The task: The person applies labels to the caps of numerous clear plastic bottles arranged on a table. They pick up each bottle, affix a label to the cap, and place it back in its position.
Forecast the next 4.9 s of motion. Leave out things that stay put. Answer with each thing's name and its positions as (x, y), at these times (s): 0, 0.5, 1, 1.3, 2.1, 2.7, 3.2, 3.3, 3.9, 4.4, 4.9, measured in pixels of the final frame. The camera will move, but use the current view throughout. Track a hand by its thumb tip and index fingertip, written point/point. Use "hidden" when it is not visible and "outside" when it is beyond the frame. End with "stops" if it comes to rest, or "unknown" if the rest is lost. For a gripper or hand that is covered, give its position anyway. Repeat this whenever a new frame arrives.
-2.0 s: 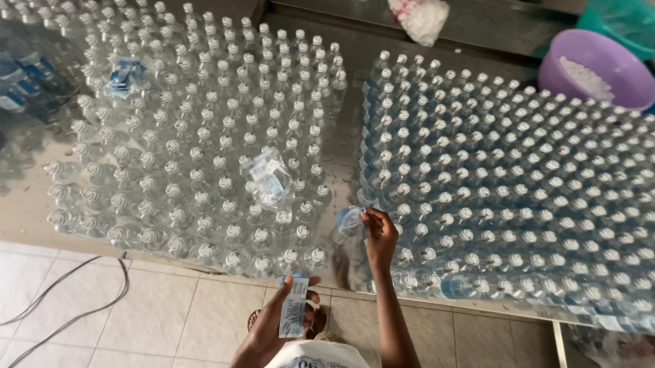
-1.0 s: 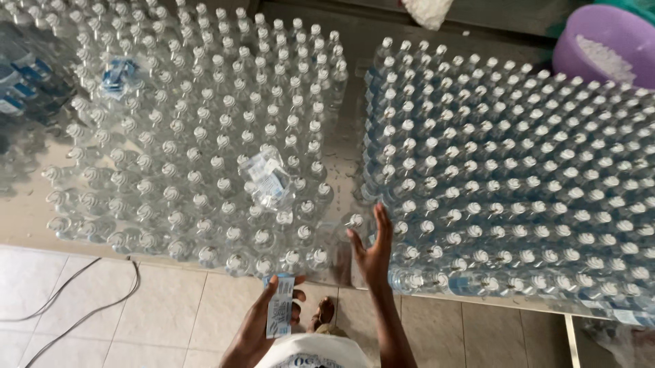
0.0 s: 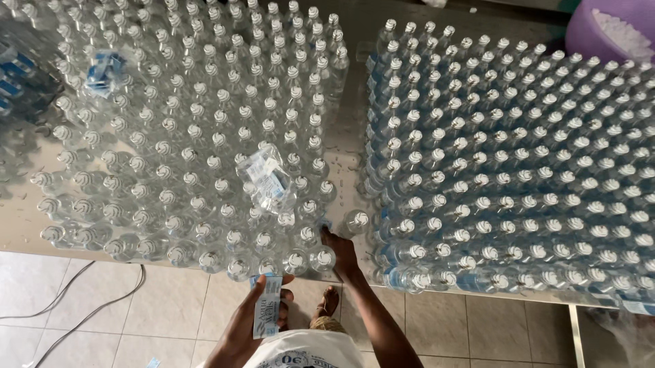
stack of blue and white labels: (266, 306) (292, 284) (317, 270) (297, 261) (288, 263) (272, 269) (274, 268) (274, 268) (272, 266) (261, 274) (259, 281)
blue sleeve label: (323, 225) (350, 243) (339, 280) (328, 267) (357, 244) (364, 220) (364, 206) (363, 213) (364, 219) (358, 223) (355, 230)
left hand: (263, 279)/(293, 279) (311, 286)/(319, 274) (333, 279)/(332, 264) (319, 263)/(319, 267) (312, 267)/(312, 256) (295, 269)/(294, 258) (298, 265)/(298, 257) (297, 265)/(297, 256) (293, 264)/(295, 254) (283, 273)/(285, 261) (281, 278)/(284, 266)
right hand: (327, 245)/(322, 225) (352, 263)/(353, 264) (339, 279)/(340, 278) (341, 284)/(365, 252) (370, 242)/(384, 224) (375, 215)/(380, 198) (376, 216)/(369, 196) (375, 223)/(366, 201) (358, 228)/(374, 211) (351, 234)/(381, 203) (342, 233)/(376, 206)

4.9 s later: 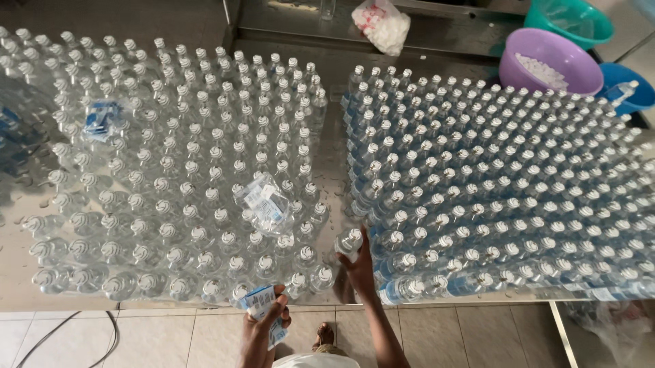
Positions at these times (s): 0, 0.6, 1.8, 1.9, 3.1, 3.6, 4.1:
stack of blue and white labels: (260, 305) (250, 306) (239, 312) (239, 312) (215, 308) (225, 305) (233, 302)
clear bottle with white cap: (350, 242) (348, 241) (347, 244) (347, 241) (353, 172) hidden hidden
clear bottle with white cap: hidden hidden hidden hidden hidden (325, 111) (339, 164)
left hand: (283, 298)/(284, 288) (272, 302)/(274, 291) (261, 307)/(265, 296) (260, 307)/(264, 296) (235, 310)/(241, 296) unknown
right hand: (336, 252)/(364, 223) (333, 254)/(359, 230) (330, 257)/(348, 236) (331, 255)/(347, 237) (351, 187)/(346, 176) (314, 123)/(333, 102) (326, 178)/(351, 160)

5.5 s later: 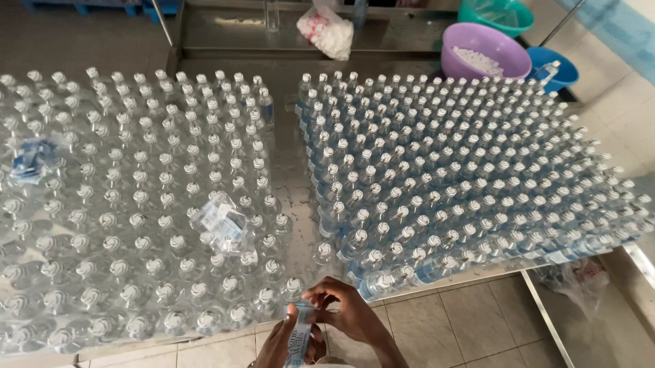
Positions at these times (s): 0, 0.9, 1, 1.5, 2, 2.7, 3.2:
stack of blue and white labels: (300, 333) (293, 329) (289, 329) (269, 337) (266, 338) (260, 345) (256, 349)
blue sleeve label: hidden (313, 314) (309, 303) (320, 252) (323, 255) (319, 264) (318, 266)
left hand: (292, 305)/(318, 326) (283, 299)/(309, 296) (280, 303)/(303, 313) (253, 310)/(289, 312) (252, 312)/(288, 314) (244, 321)/(282, 320) (240, 322)/(279, 322)
right hand: (305, 318)/(303, 299) (316, 297)/(308, 287) (317, 284)/(312, 277) (332, 245)/(331, 240) (340, 268)/(342, 252) (309, 276)/(329, 245) (308, 276)/(320, 257)

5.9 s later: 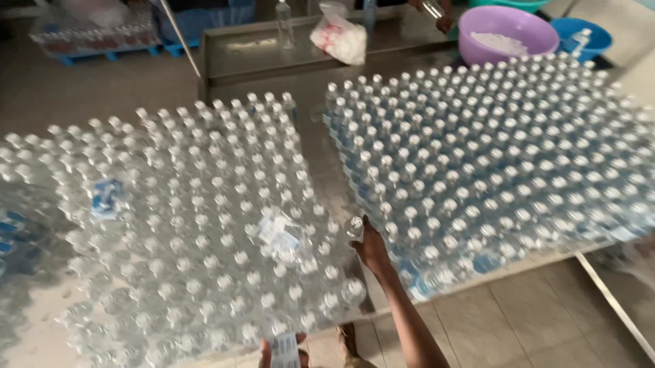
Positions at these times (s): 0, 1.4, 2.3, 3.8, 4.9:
stack of blue and white labels: (285, 351) (360, 335) (349, 316) (327, 331) (319, 343)
clear bottle with white cap: (355, 228) (375, 260) stops
blue sleeve label: hidden (368, 314) (373, 257) (366, 267) (369, 263)
left hand: (263, 341)/(303, 337) (346, 302)/(375, 307) (332, 293)/(364, 291) (310, 308)/(343, 305) (302, 317)/(337, 316)
right hand: (349, 242)/(365, 214) (376, 297)/(373, 288) (385, 257)/(384, 246) (355, 273)/(377, 251) (360, 269)/(381, 244)

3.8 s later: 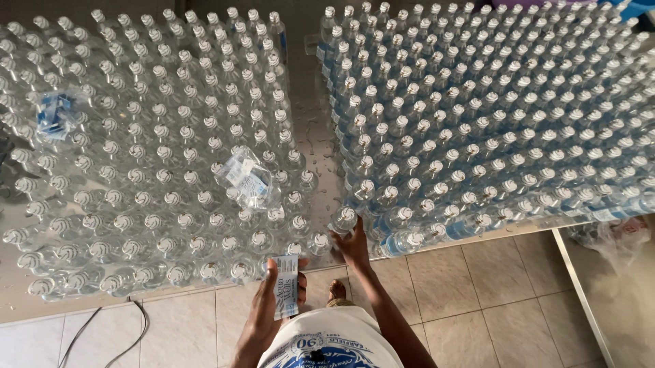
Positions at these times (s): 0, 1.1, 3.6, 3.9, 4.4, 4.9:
stack of blue and white labels: (286, 286) (278, 295) (256, 288) (262, 312) (281, 304) (320, 290)
clear bottle with white cap: (344, 221) (345, 218) hidden hidden hidden (372, 216)
clear bottle with white cap: hidden hidden (325, 155) (332, 197) (333, 208) (336, 208)
left hand: (270, 263)/(306, 262) (263, 270)/(301, 272) (236, 276)/(278, 280) (246, 291)/(291, 297) (263, 277)/(307, 283) (314, 263)/(340, 279)
right hand: (328, 231)/(355, 211) (333, 227)/(358, 205) (320, 169)/(326, 144) (332, 211)/(331, 179) (335, 225)/(342, 191) (332, 279)/(331, 261)

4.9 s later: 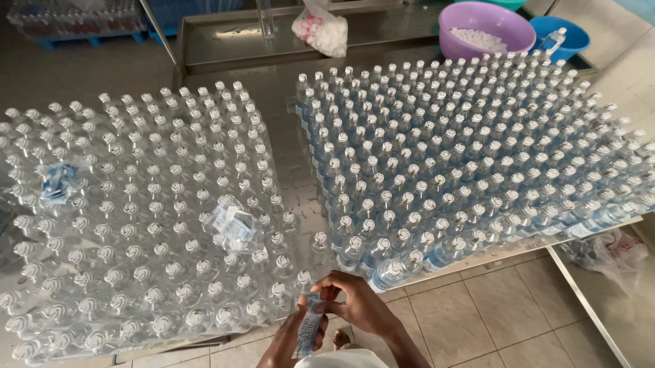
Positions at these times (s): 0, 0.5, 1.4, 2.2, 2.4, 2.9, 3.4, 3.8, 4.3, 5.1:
stack of blue and white labels: (308, 326) (302, 323) (273, 327) (268, 329) (269, 328) (270, 329) (270, 339) (270, 340) (271, 340) (266, 346)
clear bottle with white cap: (319, 244) (319, 244) (319, 244) (319, 244) (319, 244) (319, 245) (319, 247) (317, 248) (317, 248) (341, 276)
blue sleeve label: hidden (308, 301) (316, 237) (319, 237) (321, 238) (318, 249) (317, 253) (316, 254) (317, 254) (339, 282)
left hand: (300, 299)/(327, 313) (288, 293)/(319, 301) (257, 305)/(293, 299) (253, 303)/(291, 302) (254, 302)/(292, 301) (253, 306)/(291, 303) (254, 315)/(291, 311) (255, 314)/(291, 312) (256, 314)/(292, 312) (253, 318)/(291, 319)
right hand: (315, 310)/(312, 292) (319, 291)/(309, 282) (328, 230)/(327, 223) (317, 251)/(342, 228) (313, 245)/(339, 221) (309, 258)/(327, 232) (309, 262)/(322, 242) (307, 263)/(320, 241) (307, 263)/(324, 241) (330, 284)/(349, 258)

